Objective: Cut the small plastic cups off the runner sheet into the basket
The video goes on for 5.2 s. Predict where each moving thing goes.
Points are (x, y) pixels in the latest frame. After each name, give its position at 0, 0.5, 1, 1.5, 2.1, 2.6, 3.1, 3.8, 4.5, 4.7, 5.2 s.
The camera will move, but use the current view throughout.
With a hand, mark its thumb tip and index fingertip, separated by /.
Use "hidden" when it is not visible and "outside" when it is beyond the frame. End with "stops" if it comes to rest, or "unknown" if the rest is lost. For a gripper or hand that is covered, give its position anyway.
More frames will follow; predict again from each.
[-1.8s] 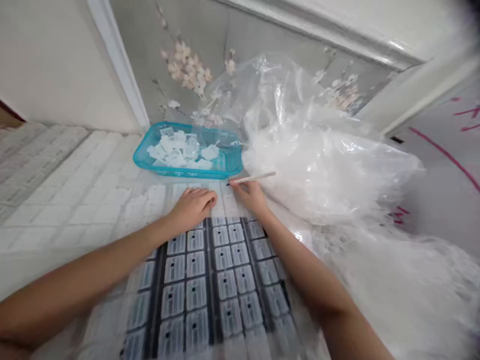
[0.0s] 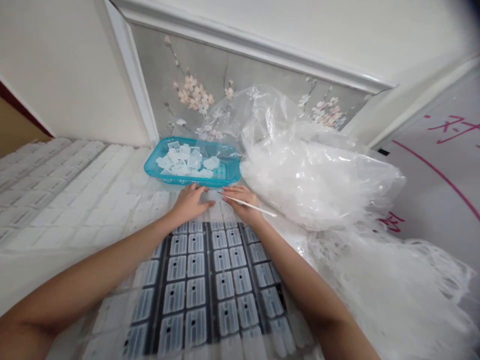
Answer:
white craft knife: (249, 205) (245, 210) (242, 209) (241, 222) (259, 227) (283, 219) (327, 293) (343, 349) outside outside outside
left hand: (214, 201)/(208, 192) (212, 200)/(212, 192) (212, 201)/(213, 191) (215, 199)/(214, 190) (215, 202)/(216, 194) (213, 198)/(210, 195) (209, 196)/(209, 195) (223, 206)/(225, 199) outside/(283, 305) outside/(283, 306) (294, 356)/(283, 303)
right hand: (224, 197)/(219, 194) (220, 203)/(215, 200) (220, 202)/(215, 199) (220, 205)/(212, 199) (235, 198)/(225, 191) (253, 210)/(247, 207) (296, 288)/(284, 283) (304, 345)/(296, 341) (295, 355)/(285, 350) (297, 356)/(284, 349) (300, 359)/(286, 341)

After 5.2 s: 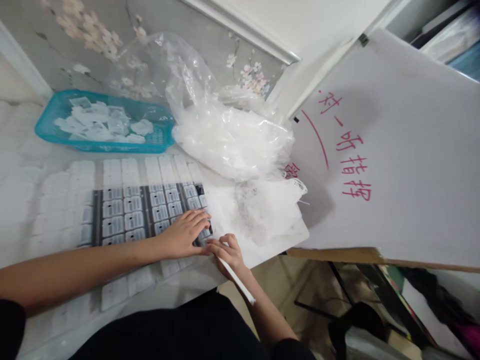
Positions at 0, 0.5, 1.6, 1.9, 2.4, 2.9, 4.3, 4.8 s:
white craft knife: (235, 278) (253, 246) (241, 268) (248, 264) (244, 231) (230, 232) (233, 205) (236, 217)
left hand: (210, 251)/(209, 229) (207, 257)/(212, 230) (206, 255)/(217, 238) (207, 254)/(218, 238) (203, 241)/(209, 223) (200, 234)/(204, 223) (203, 236)/(206, 209) (203, 237)/(206, 215)
right hand: (215, 252)/(205, 246) (231, 238)/(227, 234) (225, 246)/(216, 239) (227, 241)/(218, 237) (223, 228)/(219, 224) (209, 231)/(205, 226) (216, 209)/(212, 207) (218, 209)/(210, 206)

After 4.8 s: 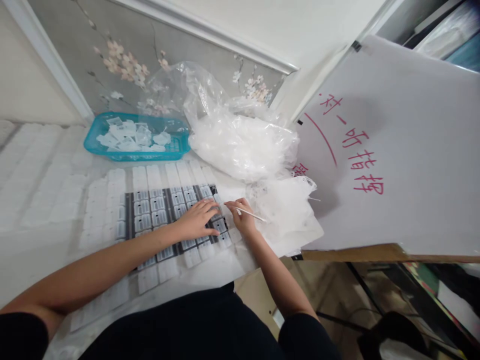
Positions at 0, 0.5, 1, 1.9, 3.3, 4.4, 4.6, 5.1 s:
white craft knife: (249, 213) (264, 203) (238, 208) (234, 224) (241, 189) (245, 206) (259, 191) (233, 189)
left hand: (219, 233)/(220, 213) (218, 236)/(221, 216) (215, 219)/(214, 207) (215, 217)/(212, 207) (214, 217)/(213, 209) (214, 218)/(216, 202) (213, 219)/(217, 203) (213, 219)/(208, 195)
right hand: (232, 206)/(224, 204) (245, 193)/(239, 190) (220, 212)/(217, 210) (219, 213)/(210, 211) (225, 192)/(221, 193) (227, 195)/(220, 192) (240, 184)/(235, 181) (214, 194)/(210, 195)

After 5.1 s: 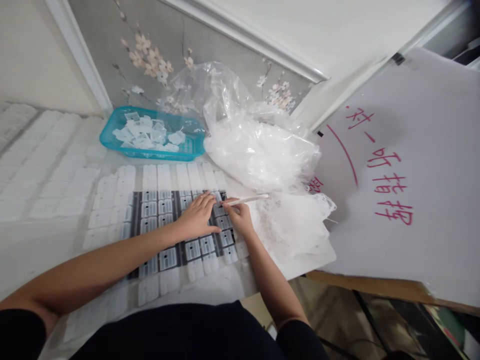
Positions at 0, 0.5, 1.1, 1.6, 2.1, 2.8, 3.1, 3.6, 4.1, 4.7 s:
white craft knife: (245, 200) (246, 201) (234, 221) (270, 184) (239, 190) (230, 200) (231, 201) (254, 192) (239, 180) (237, 179)
left hand: (220, 229)/(218, 202) (221, 229)/(219, 203) (221, 214)/(218, 204) (218, 213)/(217, 199) (214, 209)/(212, 195) (216, 210)/(213, 194) (216, 210)/(214, 193) (214, 205)/(212, 193) (209, 189)/(210, 180) (209, 188)/(211, 181)
right hand: (225, 203)/(221, 203) (225, 204)/(220, 203) (222, 212)/(214, 206) (247, 181)/(240, 181) (222, 192)/(217, 191) (218, 197)/(213, 196) (221, 195)/(213, 194) (239, 185)/(235, 181) (225, 178)/(219, 178) (224, 178)/(219, 178)

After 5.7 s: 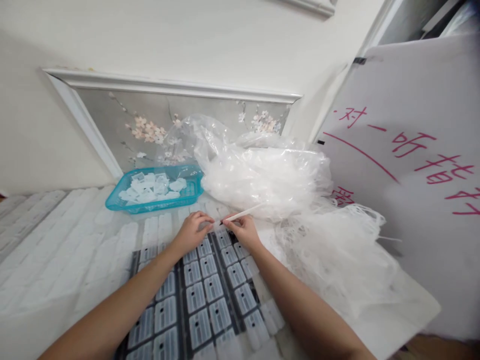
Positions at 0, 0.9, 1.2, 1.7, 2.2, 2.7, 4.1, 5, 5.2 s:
white craft knife: (241, 214) (235, 226) (234, 229) (253, 226) (247, 213) (248, 212) (266, 221) (243, 220) (242, 219)
left hand: (212, 224)/(215, 223) (209, 228)/(216, 223) (214, 228)/(216, 221) (218, 233)/(218, 231) (222, 238)/(224, 223) (222, 239)/(226, 226) (223, 238)/(228, 225) (211, 223)/(212, 217) (211, 222)/(211, 218)
right hand: (225, 220)/(223, 222) (221, 226)/(217, 228) (222, 225)/(215, 226) (232, 219)/(225, 219) (233, 217)/(233, 219) (231, 218)/(230, 220) (243, 213)/(238, 210) (220, 220)/(216, 218) (220, 220)/(217, 219)

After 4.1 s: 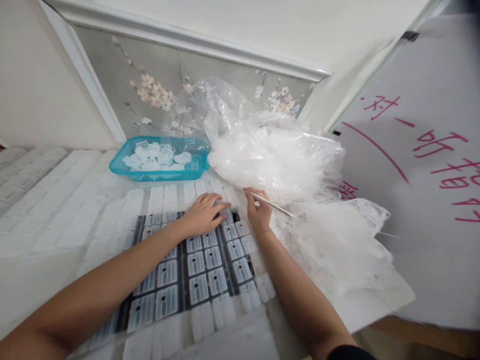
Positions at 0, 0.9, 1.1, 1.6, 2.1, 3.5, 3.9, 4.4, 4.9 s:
white craft knife: (270, 203) (247, 199) (246, 198) (245, 200) (238, 207) (226, 195) (240, 186) (255, 191) (263, 212)
translucent runner sheet of plastic cups: (182, 259) (182, 259) (182, 259) (182, 259) (182, 259) (180, 257) (175, 265) (175, 276) (177, 274)
left hand: (224, 214)/(230, 203) (214, 199)/(215, 193) (214, 198)/(215, 194) (214, 198)/(215, 195) (213, 198)/(211, 189) (213, 204)/(214, 193) (211, 211)/(216, 200) (211, 217)/(211, 209) (213, 191)/(208, 190)
right hand: (248, 193)/(243, 190) (224, 197)/(221, 194) (224, 197)/(221, 196) (223, 197)/(220, 196) (222, 198)/(218, 196) (223, 194)/(215, 191) (225, 177)/(216, 174) (237, 191)/(234, 194) (241, 195)/(238, 193)

